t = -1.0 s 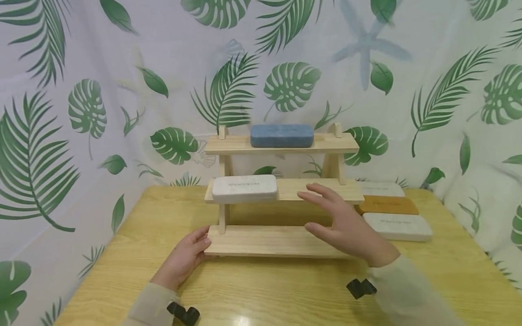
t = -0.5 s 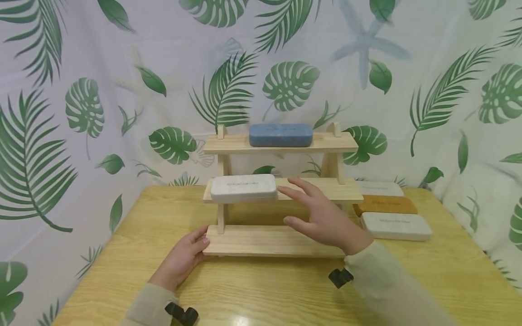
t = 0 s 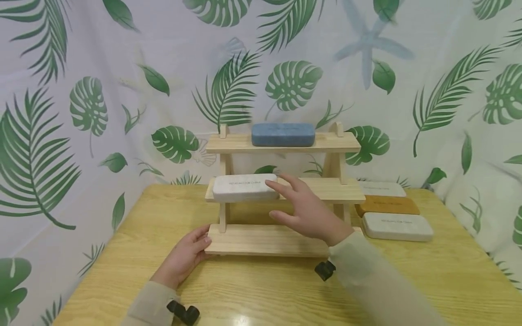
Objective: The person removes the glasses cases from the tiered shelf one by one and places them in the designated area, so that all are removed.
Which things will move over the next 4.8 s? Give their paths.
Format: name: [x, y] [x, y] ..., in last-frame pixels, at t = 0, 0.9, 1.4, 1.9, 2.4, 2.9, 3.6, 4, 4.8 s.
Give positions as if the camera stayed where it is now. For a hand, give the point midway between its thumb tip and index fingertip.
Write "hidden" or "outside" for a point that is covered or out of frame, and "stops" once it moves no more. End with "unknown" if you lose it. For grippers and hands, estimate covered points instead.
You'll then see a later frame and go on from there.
white glasses case: [245, 187] [245, 187] [246, 187] [247, 189] [251, 194] [262, 198] [277, 204] [294, 207] [345, 223]
right hand: [275, 194] [258, 188] [258, 190] [260, 190] [265, 194] [274, 200] [288, 206] [305, 210] [352, 224]

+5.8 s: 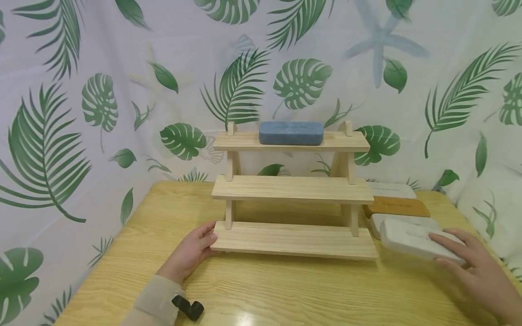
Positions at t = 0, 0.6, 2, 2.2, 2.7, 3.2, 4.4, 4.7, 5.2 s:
white glasses case: [422, 242] [419, 252] stops
right hand: [425, 237] [419, 247] [424, 237] [422, 233] [408, 225] [386, 210] [326, 163] [317, 147] [307, 136]

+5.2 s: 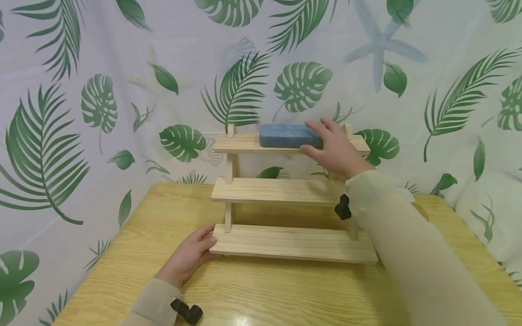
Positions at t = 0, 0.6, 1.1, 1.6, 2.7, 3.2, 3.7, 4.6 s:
blue glasses case: [291, 136] [291, 136] [291, 139] [293, 143] [306, 166] [331, 185] [354, 201] [417, 255]
right hand: [308, 138] [300, 139] [300, 143] [303, 146] [316, 170] [339, 187] [360, 200] [417, 247]

